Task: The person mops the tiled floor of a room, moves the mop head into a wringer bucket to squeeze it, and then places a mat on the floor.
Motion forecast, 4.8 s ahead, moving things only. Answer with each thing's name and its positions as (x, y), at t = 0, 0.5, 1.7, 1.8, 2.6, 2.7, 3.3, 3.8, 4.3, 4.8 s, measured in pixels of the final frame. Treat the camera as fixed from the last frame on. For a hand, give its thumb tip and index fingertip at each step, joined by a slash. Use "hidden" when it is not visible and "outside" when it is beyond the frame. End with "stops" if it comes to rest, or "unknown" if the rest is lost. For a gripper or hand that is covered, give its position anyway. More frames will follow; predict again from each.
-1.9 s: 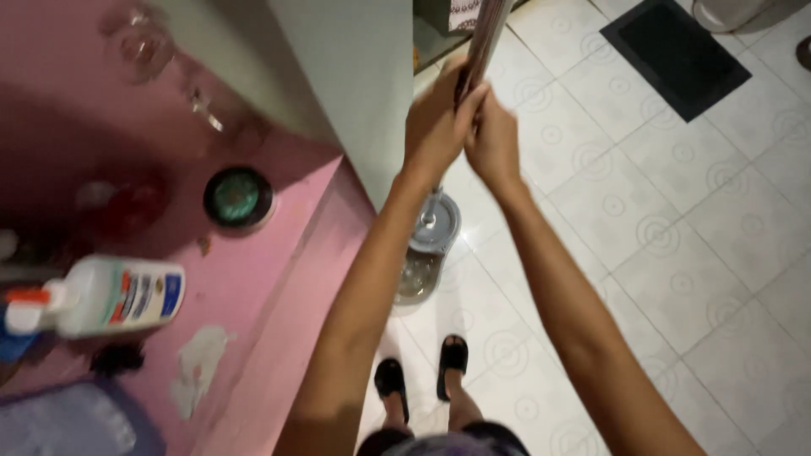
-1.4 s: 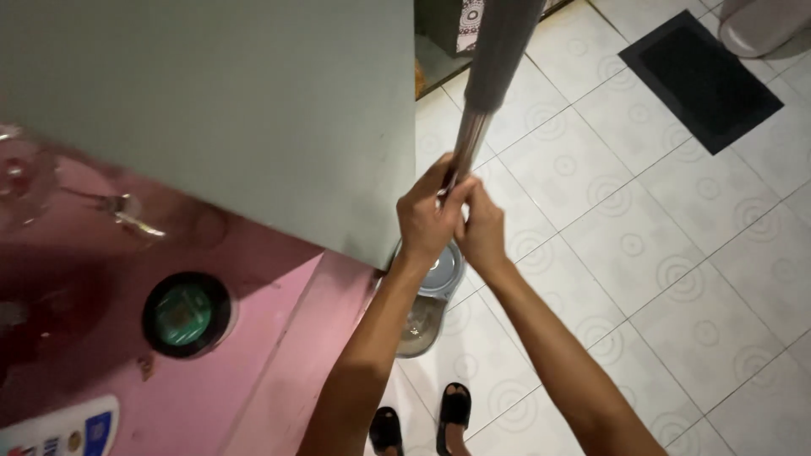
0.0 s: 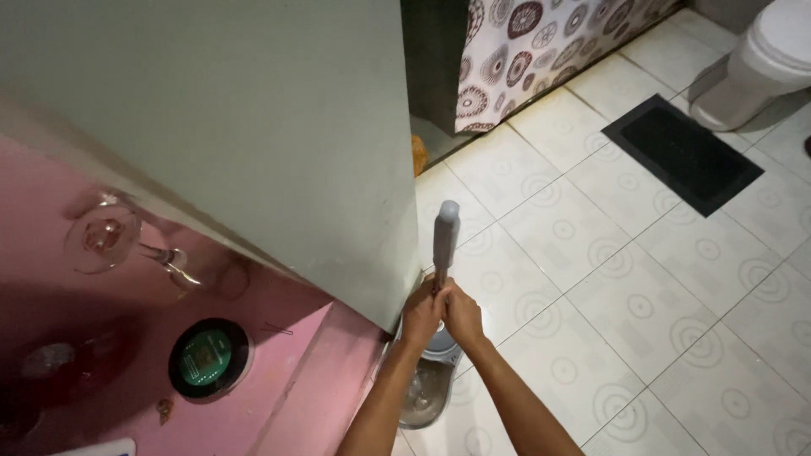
gray spin mop with metal handle: (440, 281) (454, 215) (459, 215) (458, 229) (446, 219) (436, 246) (457, 235) (450, 261) (444, 276) (477, 244)
left hand: (447, 282)/(442, 274) (468, 205)/(458, 186) (482, 210)/(472, 195) (478, 230)/(469, 216) (467, 214)/(452, 204) (457, 235)/(442, 223) (474, 230)/(460, 219) (460, 263)/(450, 250) (452, 282)/(439, 265) (475, 290)/(459, 254)
right hand: (441, 293)/(442, 292) (442, 227)/(451, 211) (446, 234)/(459, 214) (446, 251)/(455, 239) (434, 236)/(455, 209) (430, 252)/(447, 224) (447, 253)/(452, 241) (438, 271)/(444, 268) (443, 279)/(438, 272) (460, 262)/(477, 253)

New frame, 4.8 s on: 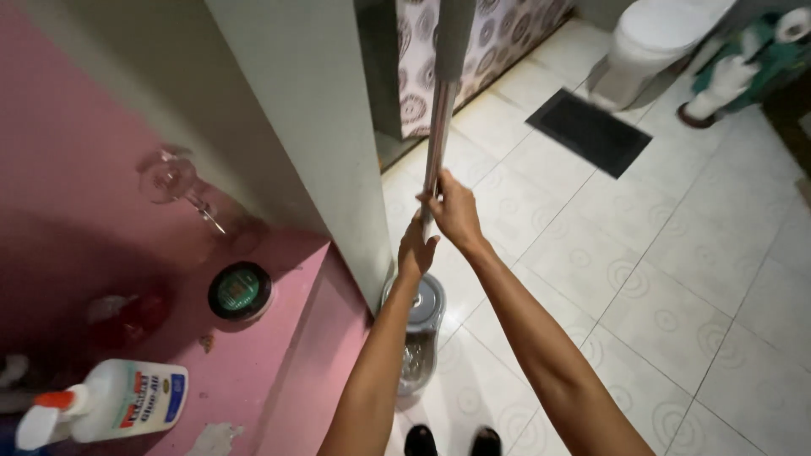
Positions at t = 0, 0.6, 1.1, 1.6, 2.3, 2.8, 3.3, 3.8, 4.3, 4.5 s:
gray spin mop with metal handle: (432, 190) (573, 174) (671, 107) (586, 186) (578, 210) (580, 156) (556, 148) (506, 185) (497, 187) (482, 162)
left hand: (437, 235)/(420, 209) (563, 191)/(559, 175) (655, 132)/(656, 116) (595, 197)/(599, 171) (577, 212)/(577, 203) (578, 170)/(580, 156) (555, 159)/(556, 152) (512, 191)/(509, 183) (499, 190)/(497, 183) (484, 170)/(482, 164)
right hand: (421, 197)/(432, 188) (585, 170)/(637, 100) (676, 109)/(709, 72) (597, 183)/(593, 179) (586, 216)/(587, 219) (589, 157)/(585, 158) (562, 145)/(558, 146) (521, 188)/(511, 187) (506, 188)/(497, 194) (508, 152)/(496, 163)

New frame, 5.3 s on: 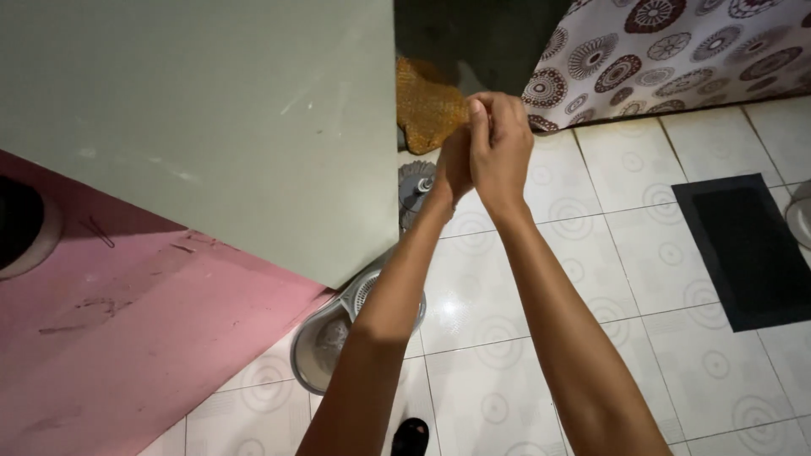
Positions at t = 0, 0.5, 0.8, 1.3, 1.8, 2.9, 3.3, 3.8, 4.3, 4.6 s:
gray spin mop with metal handle: (454, 158) (432, 142) (433, 203) (491, 332) (552, 267) (726, 215) (718, 265) (735, 241) (656, 361) (670, 341)
left hand: (496, 139)/(494, 128) (454, 120)/(453, 113) (443, 190)/(452, 186) (497, 291)/(504, 291) (537, 272)/(538, 277) (706, 240)/(697, 255) (736, 248)/(730, 254) (725, 251)/(734, 252) (655, 403)/(643, 397) (677, 361)/(669, 352)
right hand: (478, 104)/(473, 105) (433, 94)/(425, 90) (434, 186)/(427, 183) (481, 365)/(477, 362) (528, 282)/(528, 274) (732, 233)/(728, 227) (739, 301)/(734, 300) (779, 246)/(771, 242) (665, 400)/(664, 391) (724, 350)/(725, 338)

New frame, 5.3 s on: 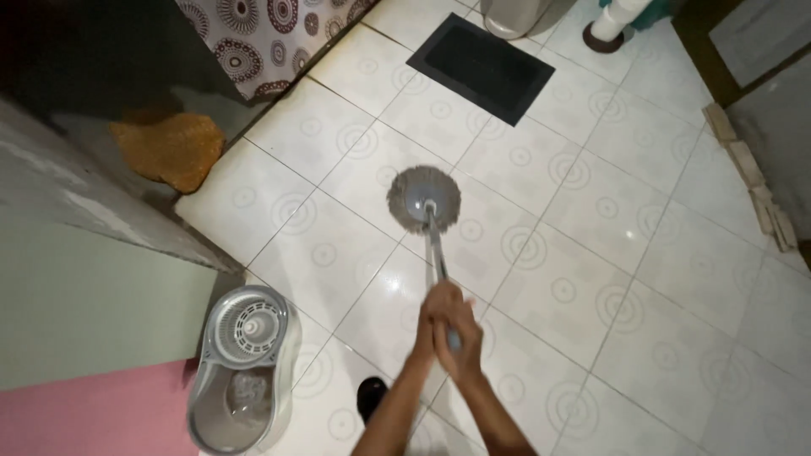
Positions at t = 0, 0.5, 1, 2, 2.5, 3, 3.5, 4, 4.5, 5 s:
gray spin mop with metal handle: (441, 269) (435, 191) (433, 212) (503, 186) (534, 226) (566, 191) (587, 142) (624, 93) (687, 37) (667, 60)
left hand: (464, 299)/(458, 302) (433, 221)/(442, 210) (452, 243)/(455, 246) (516, 203)/(522, 205) (550, 261)/(550, 251) (570, 217)/(574, 216) (584, 174)/(589, 168) (624, 125)/(631, 124) (689, 62)/(687, 62) (679, 97)/(668, 97)
right hand: (442, 317)/(435, 315) (428, 232)/(425, 224) (439, 255)/(432, 248) (505, 201)/(503, 190) (538, 249)/(549, 248) (557, 211)/(574, 204) (570, 167)/(582, 159) (606, 142)/(615, 131) (675, 66)/(682, 57) (659, 108)/(669, 92)

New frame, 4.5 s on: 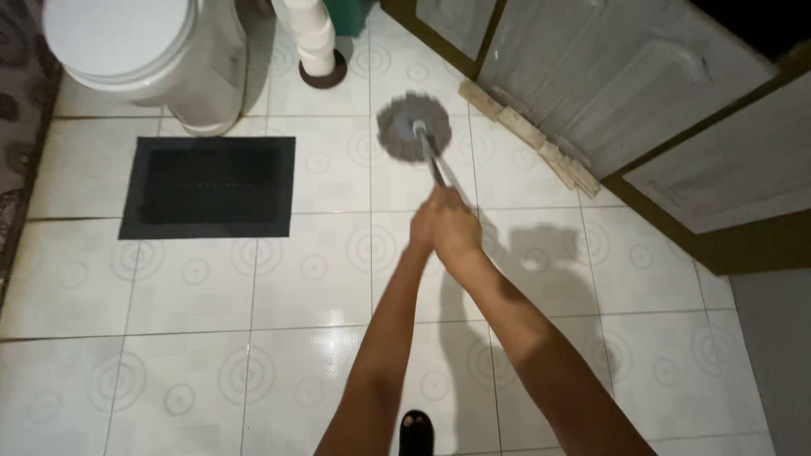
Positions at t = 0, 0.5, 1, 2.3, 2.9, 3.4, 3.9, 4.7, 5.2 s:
gray spin mop with metal handle: (438, 177) (430, 242) (422, 259) (511, 255) (509, 289) (465, 446) (460, 440) outside (450, 422)
left hand: (455, 203)/(453, 196) (462, 284)/(453, 279) (438, 295)/(437, 289) (532, 294)/(524, 287) (527, 328)/(531, 326) outside outside/(485, 434) outside outside/(464, 455)
right hand: (444, 215)/(445, 205) (451, 305)/(451, 284) (421, 305)/(427, 290) (489, 311)/(501, 299) (517, 351)/(523, 333) outside outside outside outside/(456, 443)

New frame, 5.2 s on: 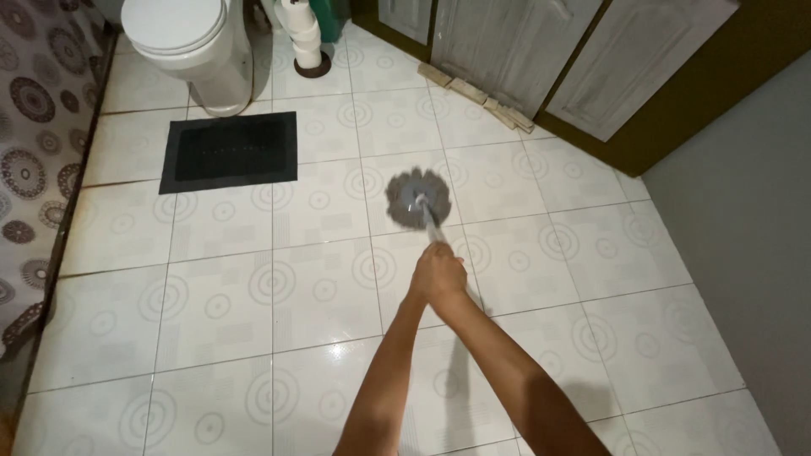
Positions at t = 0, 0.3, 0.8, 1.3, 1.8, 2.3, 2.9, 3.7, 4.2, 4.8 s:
gray spin mop with metal handle: (435, 234) (441, 253) (437, 250) (468, 379) (485, 313) (488, 325) (562, 326) (573, 310) (457, 443) outside
left hand: (462, 262)/(450, 265) (456, 286)/(459, 281) (457, 277)/(449, 280) (488, 412)/(481, 408) (505, 350)/(498, 347) (503, 352)/(493, 354) (568, 363)/(559, 360) (590, 347)/(587, 337) outside outside
right hand: (433, 263)/(441, 248) (445, 301)/(453, 279) (426, 279)/(442, 273) (457, 422)/(467, 395) (476, 355)/(487, 334) (467, 355)/(472, 376) (551, 346)/(551, 368) (591, 342)/(589, 364) outside outside

